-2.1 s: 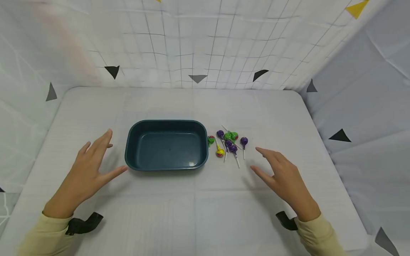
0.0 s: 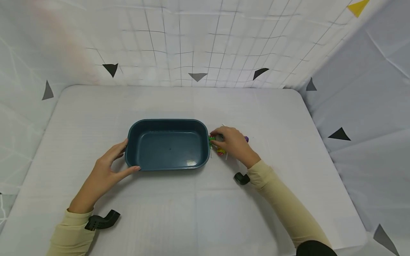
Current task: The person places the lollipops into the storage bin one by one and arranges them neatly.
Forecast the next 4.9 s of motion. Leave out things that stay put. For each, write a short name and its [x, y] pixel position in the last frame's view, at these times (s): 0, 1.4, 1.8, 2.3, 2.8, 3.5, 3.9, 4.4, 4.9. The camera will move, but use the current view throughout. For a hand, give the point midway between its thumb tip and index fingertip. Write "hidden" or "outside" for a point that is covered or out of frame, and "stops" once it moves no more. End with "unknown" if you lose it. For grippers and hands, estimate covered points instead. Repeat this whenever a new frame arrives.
green and red wrapped lollipop: [212, 141] [213, 141] [214, 137] [213, 134] [208, 133] [200, 133] [196, 133] [191, 133] [185, 133]
right hand: [215, 140] [217, 140] [218, 137] [217, 134] [213, 131] [204, 133] [200, 134] [195, 134] [190, 134]

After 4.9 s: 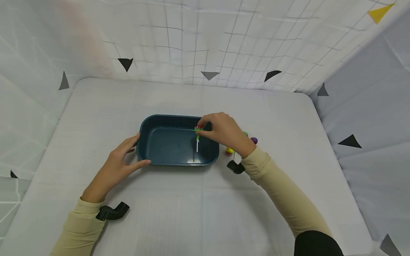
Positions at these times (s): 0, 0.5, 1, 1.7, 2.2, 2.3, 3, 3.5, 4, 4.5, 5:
green and red wrapped lollipop: [198, 131] [193, 130] [190, 129] [185, 129] [181, 128] [179, 128] [172, 129] [167, 130] [162, 130] [158, 131] [156, 133]
right hand: [202, 132] [198, 132] [194, 131] [188, 130] [185, 129] [184, 129] [176, 129] [171, 130] [165, 131] [162, 131] [159, 132]

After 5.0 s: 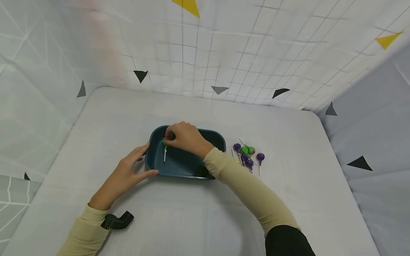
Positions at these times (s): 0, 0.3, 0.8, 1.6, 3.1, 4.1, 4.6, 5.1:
right hand: [169, 142] [166, 142] [164, 144] [162, 146] [162, 144] [189, 132] [212, 131] [237, 138]

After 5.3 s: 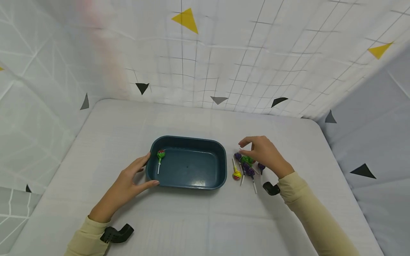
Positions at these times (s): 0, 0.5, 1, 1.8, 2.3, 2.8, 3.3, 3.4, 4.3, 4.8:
green and red wrapped lollipop: [245, 159] [245, 159] [246, 159] [245, 159] [246, 157] [248, 155] [246, 154] [245, 154] [238, 152] [233, 150]
right hand: [243, 150] [248, 158] [248, 160] [248, 161] [249, 158] [251, 156] [249, 155] [249, 155] [242, 153] [237, 152]

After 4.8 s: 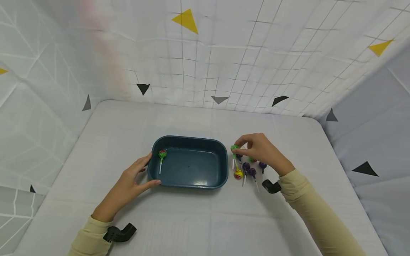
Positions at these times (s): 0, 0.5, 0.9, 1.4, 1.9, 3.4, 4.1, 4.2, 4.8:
green and red wrapped lollipop: [234, 149] [228, 149] [225, 149] [219, 148] [212, 149] [196, 149] [193, 147] [192, 147] [185, 147]
right hand: [238, 151] [232, 150] [228, 150] [222, 149] [215, 150] [200, 150] [196, 148] [195, 148] [188, 149]

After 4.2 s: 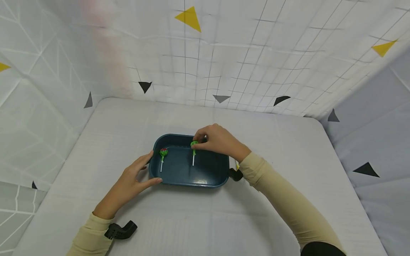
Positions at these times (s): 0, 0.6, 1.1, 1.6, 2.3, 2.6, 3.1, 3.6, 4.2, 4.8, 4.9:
green and red wrapped lollipop: [194, 146] [187, 146] [180, 149] [174, 152] [171, 153] stops
right hand: [197, 146] [190, 148] [183, 151] [177, 153] [174, 154] stops

